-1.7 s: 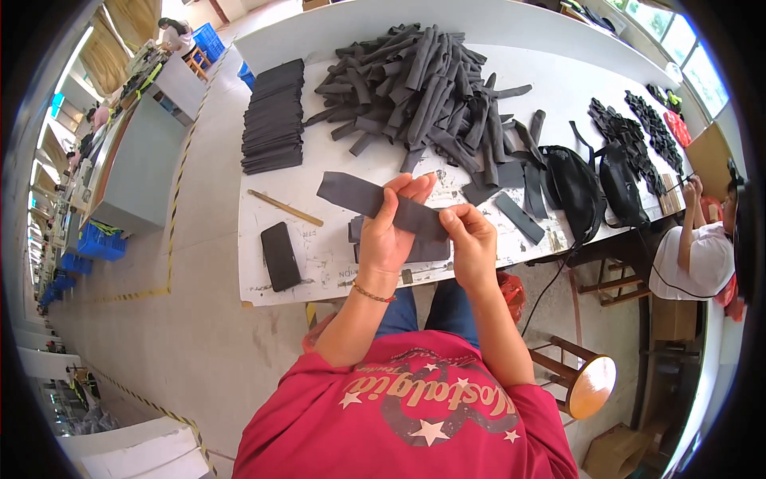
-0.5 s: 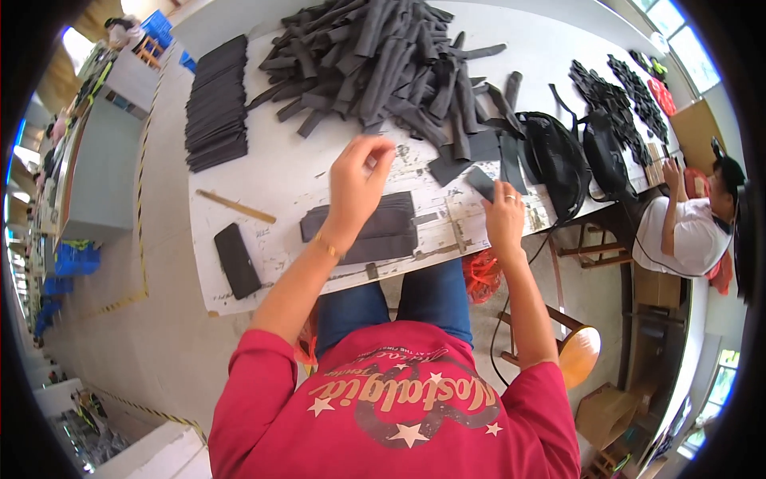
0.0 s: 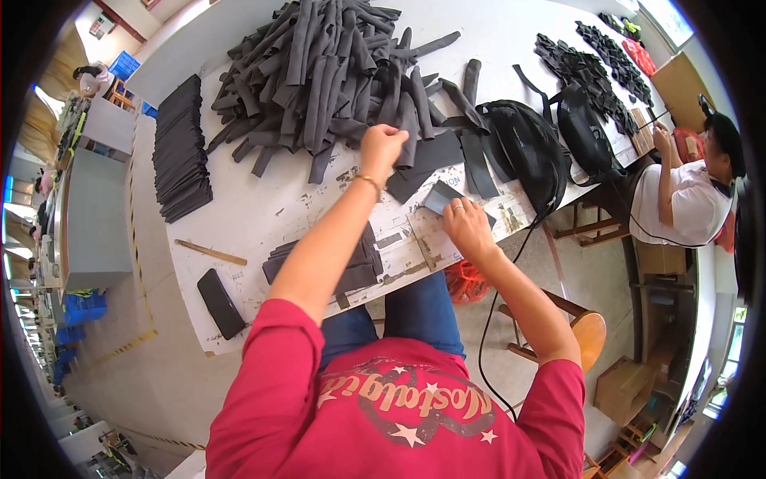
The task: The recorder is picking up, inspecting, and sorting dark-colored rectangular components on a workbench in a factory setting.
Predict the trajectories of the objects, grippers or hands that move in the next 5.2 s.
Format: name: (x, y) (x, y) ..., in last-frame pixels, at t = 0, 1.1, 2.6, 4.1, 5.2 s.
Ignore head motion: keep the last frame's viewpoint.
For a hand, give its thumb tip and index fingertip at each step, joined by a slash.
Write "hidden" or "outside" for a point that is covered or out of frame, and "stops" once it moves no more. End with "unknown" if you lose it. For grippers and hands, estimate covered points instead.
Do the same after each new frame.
dark gray fabric sleeve: (408, 129) (292, 230) (250, 259) (252, 272) (247, 271)
flat dark rectangular insert: (448, 200) (381, 260) (328, 268) hidden hidden
left hand: (406, 133)/(398, 136) (300, 218)/(310, 203) (281, 234)/(302, 228) (248, 246)/(264, 226) (240, 240)/(263, 224)
right hand: (452, 221)/(452, 216) (387, 272)/(385, 240) (343, 277)/(345, 273) (332, 285)/(337, 280) (325, 283)/(330, 286)

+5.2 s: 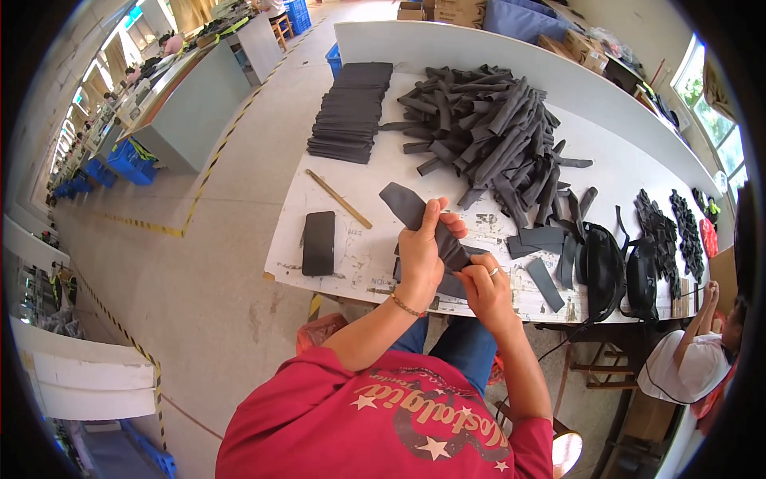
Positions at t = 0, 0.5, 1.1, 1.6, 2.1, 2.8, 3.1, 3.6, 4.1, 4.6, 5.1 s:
dark gray fabric sleeve: (424, 224) (428, 224) (432, 231) (440, 268) (435, 280) (454, 285) stops
dark gray fabric sleeve: (511, 201) (511, 201) (511, 201) (511, 201) (511, 201) (511, 202) (503, 197) (491, 219) (493, 230) (490, 221) (465, 211)
flat dark rectangular insert: (545, 284) (545, 284) (545, 284) (545, 284) (545, 284) (538, 281) (543, 279) (537, 287) (537, 273) (519, 275) hidden
left hand: (431, 200)/(445, 203) (431, 204)/(449, 203) (415, 203)/(439, 192) (402, 230)/(410, 227) (402, 257)/(400, 251) (512, 207)/(498, 217) (496, 206)/(496, 208) (479, 218)/(487, 217) (478, 230)/(490, 227) (512, 236)/(522, 235) (490, 228)/(507, 239)
right hand: (459, 272)/(468, 274) (463, 270)/(472, 262) (483, 243)/(475, 246) (481, 265)/(481, 270) (471, 283)/(478, 288) (533, 297)/(537, 290) (541, 288)/(549, 280) (511, 293)/(531, 279) (520, 275)/(531, 269) (497, 275)/(521, 261) (482, 271)/(497, 261)

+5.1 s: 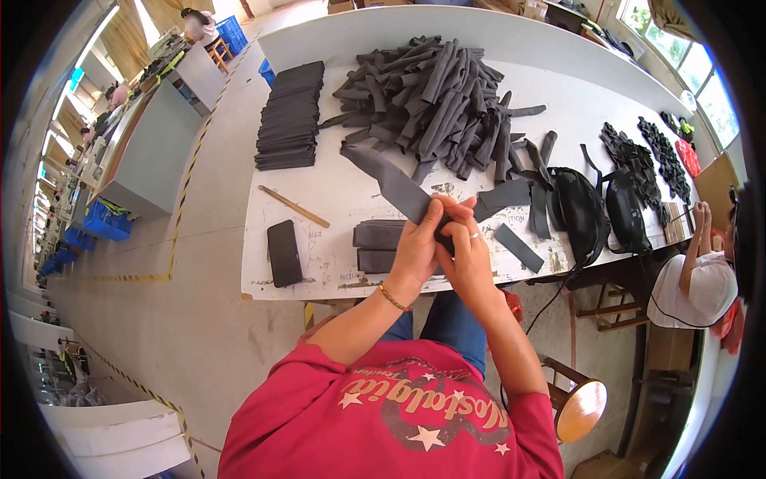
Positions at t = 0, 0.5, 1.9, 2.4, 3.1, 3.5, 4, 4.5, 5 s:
dark gray fabric sleeve: (399, 188) (395, 201) (388, 214) (392, 204) (400, 209) (390, 212) (403, 215) (408, 240) (393, 248)
left hand: (433, 199)/(455, 206) (414, 189)/(432, 188) (414, 208)/(437, 208) (398, 187)/(426, 173) (397, 190)/(413, 180) (386, 200)/(397, 194) (402, 204)/(412, 204) (416, 255)/(421, 256) (404, 266)/(409, 268)
right hand: (439, 244)/(450, 230) (444, 251)/(449, 246) (437, 244)/(441, 242) (470, 225)/(472, 217) (433, 243)/(441, 237) (428, 248)/(433, 246) (434, 254)/(443, 247) (506, 184)/(504, 170) (471, 227)/(485, 223)

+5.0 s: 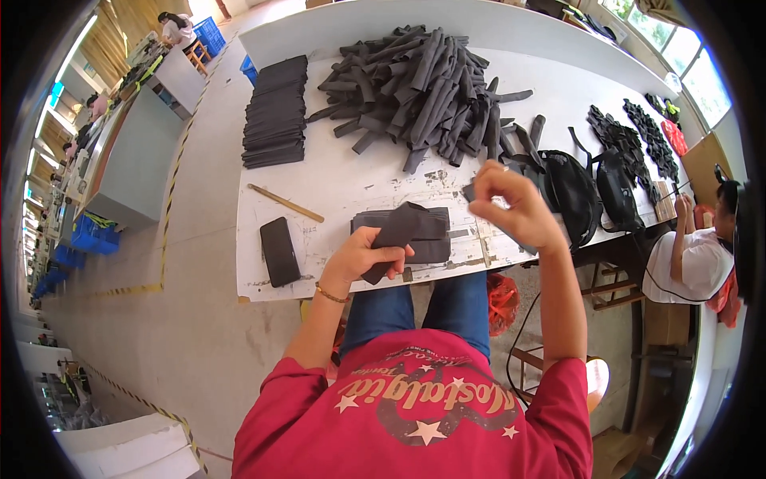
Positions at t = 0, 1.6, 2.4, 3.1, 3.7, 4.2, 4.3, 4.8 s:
dark gray fabric sleeve: (394, 237) (397, 232) (384, 242) (372, 238) (378, 221) (388, 230) (388, 230) (403, 224)
left hand: (405, 254)/(410, 256) (374, 238)/(392, 236) (389, 204)/(397, 202) (366, 202)/(381, 201) (351, 192)/(359, 188) (366, 219)/(361, 213) (368, 220)/(362, 216) (407, 222)/(409, 209)
right hand: (472, 210)/(486, 206) (421, 229)/(412, 230) (416, 237)/(415, 239) (418, 234)/(418, 224) (445, 217)/(444, 223) (441, 222)/(445, 220) stops

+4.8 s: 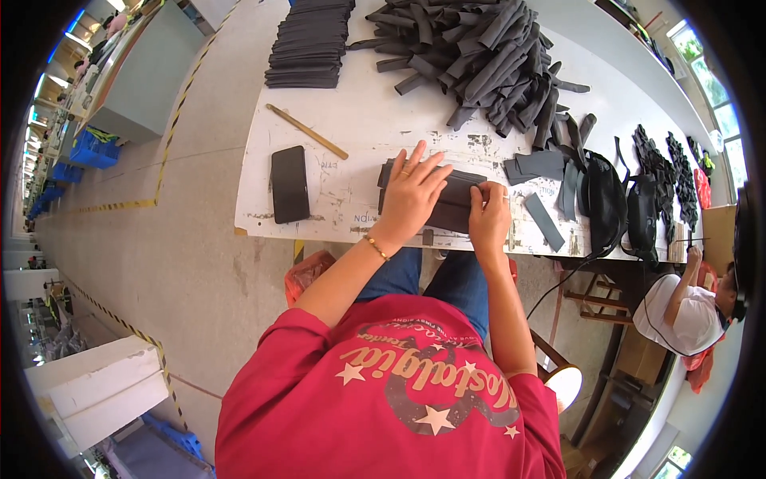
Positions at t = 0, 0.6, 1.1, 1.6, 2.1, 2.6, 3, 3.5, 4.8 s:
dark gray fabric sleeve: (450, 188) (405, 174) stops
dark gray fabric sleeve: (574, 138) (574, 138) (575, 142) (523, 157) (511, 167) (491, 164) (479, 159) (470, 153) (467, 138)
flat dark rectangular insert: (543, 222) (543, 222) (543, 222) (543, 222) (543, 222) (543, 222) (528, 216) (530, 214) (499, 206)
left hand: (443, 183)/(449, 169) (441, 175)/(443, 162) (446, 173)/(448, 152) (536, 159)/(539, 170) (526, 163)/(527, 151) (499, 163)/(512, 156) (488, 160)/(494, 150) (475, 147)/(483, 148) (516, 163)/(525, 173)
right hand: (476, 190)/(484, 187) (438, 193)/(452, 167) (580, 174)/(583, 165) (555, 207)/(555, 194) (535, 197)/(544, 202) (512, 218)/(519, 215) (527, 234)/(531, 224) (524, 232)/(544, 225) (488, 203)/(507, 188)

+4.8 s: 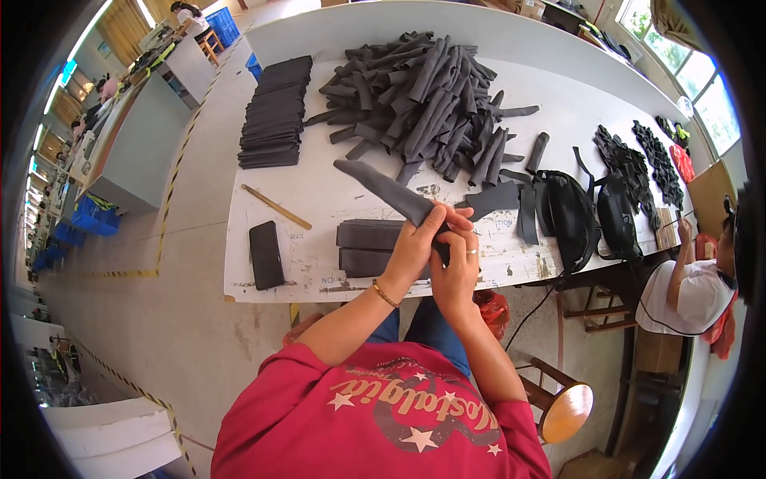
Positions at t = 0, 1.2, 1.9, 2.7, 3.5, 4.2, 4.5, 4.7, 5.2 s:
dark gray fabric sleeve: (395, 195) (377, 211) (375, 209) (374, 208) (375, 210) (377, 219) (377, 221) (387, 255) (395, 268)
left hand: (441, 207)/(455, 214) (386, 191)/(401, 189) (390, 204)/(411, 202) (403, 216)/(424, 214) (367, 191)/(381, 182) (367, 196)/(383, 190) (369, 198)/(386, 190) (355, 232)/(355, 222) (351, 251)/(341, 244)
right hand: (432, 248)/(444, 231) (435, 261)/(435, 254) (433, 254)/(431, 251) (425, 249)/(424, 247) (436, 228)/(434, 231) (422, 244)/(425, 247) (436, 228)/(427, 235) (438, 251)/(438, 256) (471, 221)/(478, 219)

